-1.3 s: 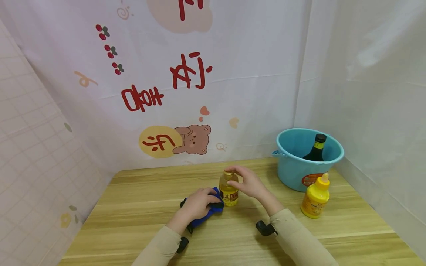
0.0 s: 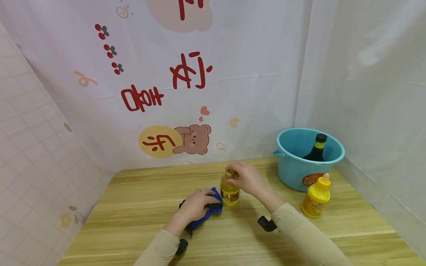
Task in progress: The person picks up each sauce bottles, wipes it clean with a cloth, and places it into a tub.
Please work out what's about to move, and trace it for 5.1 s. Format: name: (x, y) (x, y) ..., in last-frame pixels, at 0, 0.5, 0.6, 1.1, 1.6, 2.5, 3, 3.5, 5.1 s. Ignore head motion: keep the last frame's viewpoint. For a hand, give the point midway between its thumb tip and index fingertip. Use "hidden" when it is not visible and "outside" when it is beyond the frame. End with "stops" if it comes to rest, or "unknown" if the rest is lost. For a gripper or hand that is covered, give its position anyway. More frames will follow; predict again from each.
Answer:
clear oil bottle with gold cap: (230, 189) (244, 167) (250, 159) (282, 128) (294, 130) (291, 144) (291, 147) (292, 149) hidden
left hand: (215, 207) (215, 207) (215, 207) (215, 206) (215, 207) (217, 201) (217, 198) stops
right hand: (227, 176) (244, 152) (251, 144) (285, 108) (296, 111) (292, 133) (293, 140) (293, 142) unknown

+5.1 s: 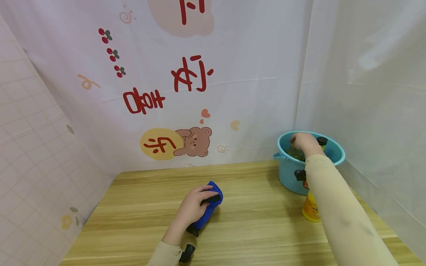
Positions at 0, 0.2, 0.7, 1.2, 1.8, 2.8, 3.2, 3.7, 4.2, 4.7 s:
yellow squeeze bottle: (310, 208) (310, 208) (310, 208) (310, 208) (310, 208) (317, 202) (303, 196) (271, 191) (244, 193) (232, 193)

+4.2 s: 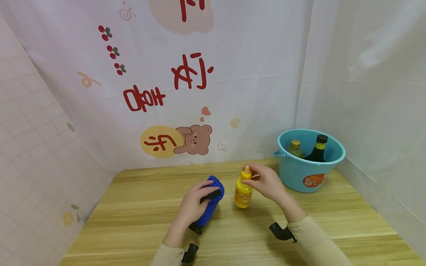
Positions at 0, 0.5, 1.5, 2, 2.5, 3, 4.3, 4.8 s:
blue and black cloth: (210, 202) (207, 200) (206, 192) (208, 188) (212, 194) (212, 198) (209, 210) (207, 205)
yellow squeeze bottle: (244, 190) (231, 190) (228, 191) (226, 187) stops
left hand: (215, 195) (210, 193) (210, 185) (213, 181) (217, 186) (216, 191) (217, 204) (212, 196)
right hand: (243, 177) (229, 177) (226, 176) (224, 171) stops

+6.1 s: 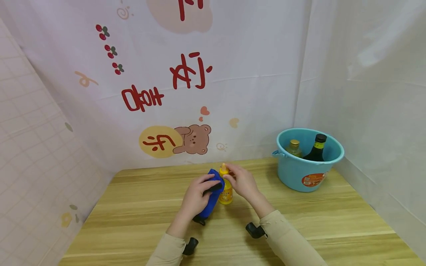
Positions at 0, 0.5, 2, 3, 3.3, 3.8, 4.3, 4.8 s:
blue and black cloth: (212, 195) (211, 199) (208, 211) (214, 191) (215, 194) (214, 199) (211, 205) (210, 212)
left hand: (216, 188) (215, 192) (215, 206) (219, 184) (220, 188) (219, 194) (216, 198) (217, 206)

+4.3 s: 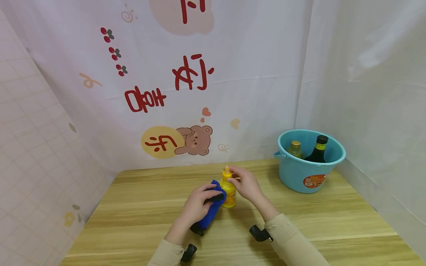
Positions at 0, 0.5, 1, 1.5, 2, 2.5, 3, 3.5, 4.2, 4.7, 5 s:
blue and black cloth: (212, 205) (211, 212) (208, 203) (216, 190) (216, 198) (215, 202) (212, 210) (211, 214) (210, 212) (208, 197) (213, 189)
left hand: (218, 198) (218, 206) (214, 196) (221, 182) (220, 192) (219, 197) (218, 204) (218, 209) (215, 205) (214, 190) (218, 183)

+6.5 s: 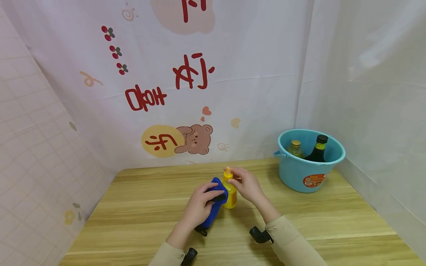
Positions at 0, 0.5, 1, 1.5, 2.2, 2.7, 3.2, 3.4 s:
blue and black cloth: (215, 203) (214, 211) (212, 215) (212, 189) (216, 197) (215, 200) (214, 203) (213, 210)
left hand: (220, 198) (220, 206) (219, 208) (217, 183) (222, 191) (220, 196) (220, 199) (220, 205)

